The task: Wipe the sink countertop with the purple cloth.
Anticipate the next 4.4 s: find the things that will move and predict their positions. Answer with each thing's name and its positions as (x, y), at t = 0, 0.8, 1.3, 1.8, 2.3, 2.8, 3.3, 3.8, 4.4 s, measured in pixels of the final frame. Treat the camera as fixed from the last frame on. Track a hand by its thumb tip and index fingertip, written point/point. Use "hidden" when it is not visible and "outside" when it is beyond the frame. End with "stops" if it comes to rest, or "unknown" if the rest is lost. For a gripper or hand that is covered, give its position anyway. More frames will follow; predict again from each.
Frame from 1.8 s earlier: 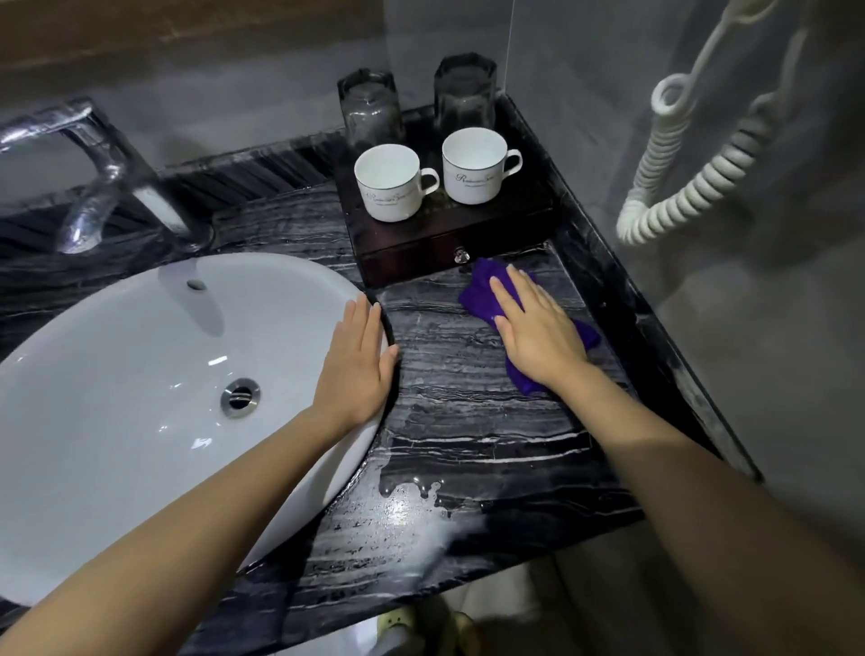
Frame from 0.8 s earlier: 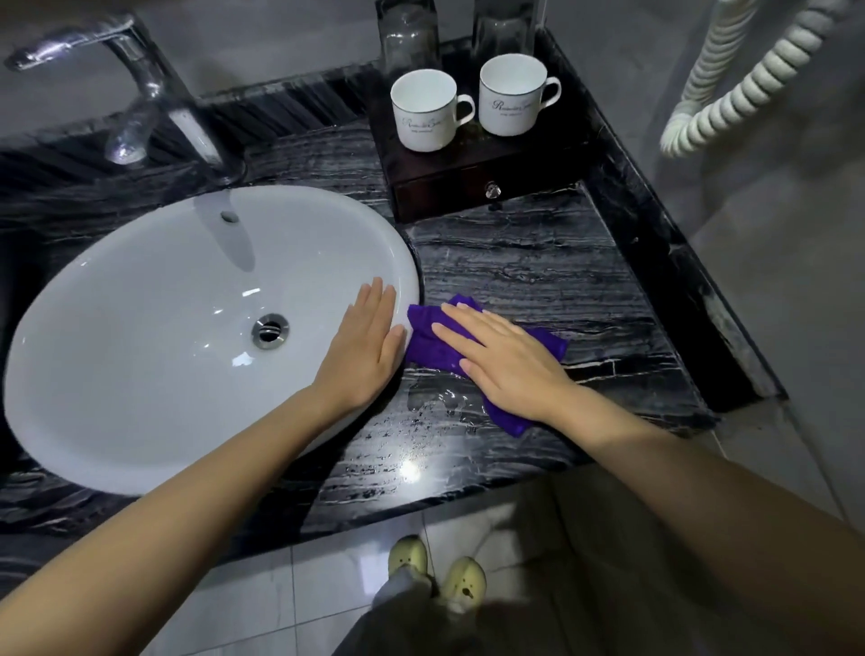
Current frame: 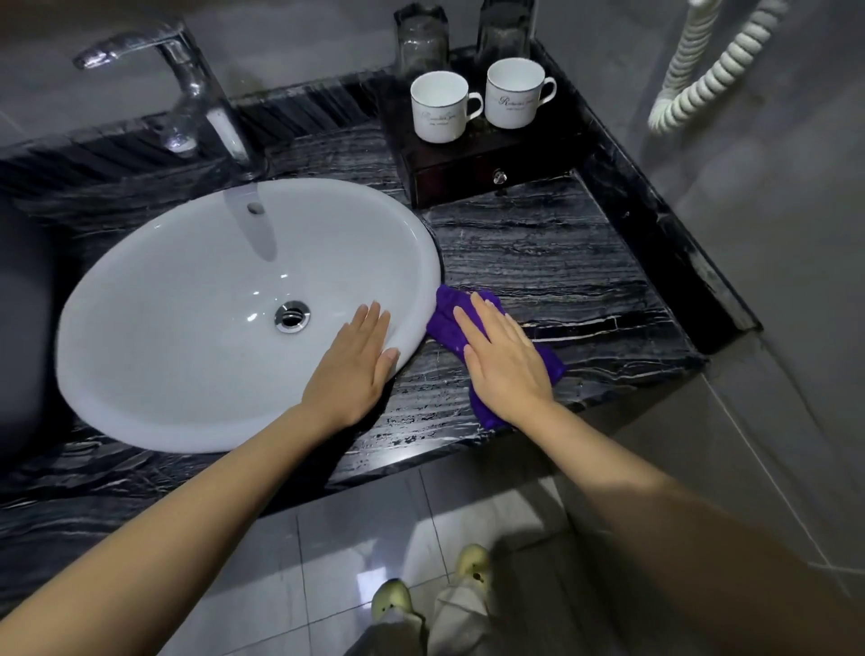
purple cloth: (489, 352) (476, 358) (470, 353) (457, 340) (573, 275) (549, 333) (457, 335) (416, 408) (453, 336)
left hand: (390, 349)/(381, 310) (392, 349)/(383, 311) (392, 349)/(383, 311) (392, 349)/(383, 311) (391, 347)/(383, 312) (393, 349)/(385, 312) (393, 350)/(386, 314) (348, 377)/(337, 341) (351, 379)/(336, 341)
right hand: (471, 342)/(462, 303) (467, 400)/(461, 329) (452, 383)/(459, 327) (444, 345)/(458, 328) (568, 300)/(577, 274) (539, 340)/(534, 299) (443, 352)/(440, 313) (391, 442)/(391, 397) (429, 354)/(441, 310)

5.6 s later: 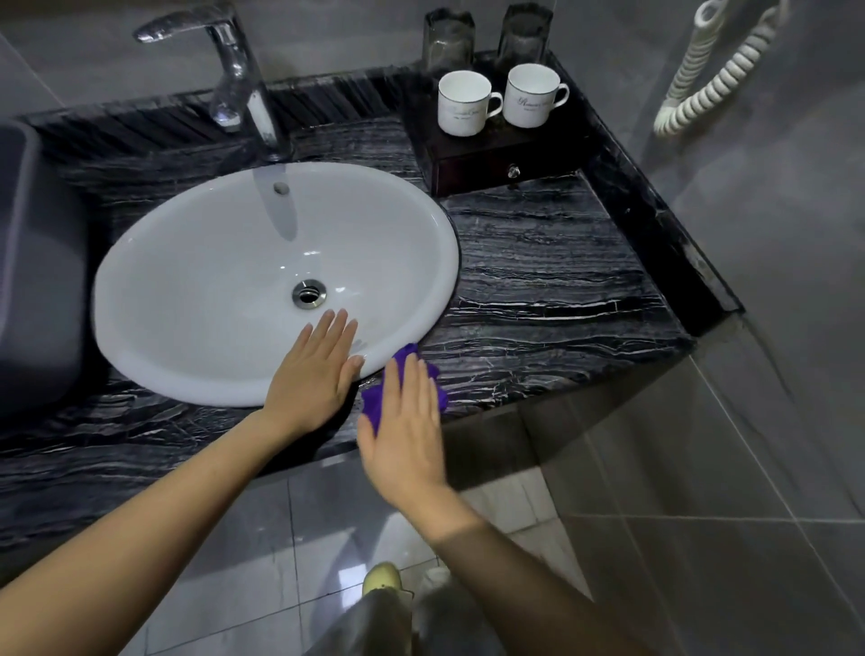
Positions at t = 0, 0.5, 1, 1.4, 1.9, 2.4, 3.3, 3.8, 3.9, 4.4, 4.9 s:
purple cloth: (400, 390) (384, 429) (425, 391) (398, 379) (403, 405) (371, 409) (248, 441) (99, 474) (14, 480) (16, 479) outside
left hand: (357, 353)/(349, 318) (384, 430)/(375, 391) (424, 399)/(428, 366) (395, 363)/(399, 353) (379, 393)/(374, 375) (215, 382)/(199, 349) (218, 458)/(208, 419) (26, 501)/(33, 476) outside outside outside
right hand: (363, 412)/(394, 356) (405, 400)/(391, 371) (439, 350)/(435, 328) (445, 343)/(437, 332) (407, 424)/(372, 386) (389, 430)/(353, 399) (263, 436)/(242, 405) (96, 452)/(83, 439) (15, 454)/(1, 440) (64, 489)/(49, 467) outside/(45, 482)

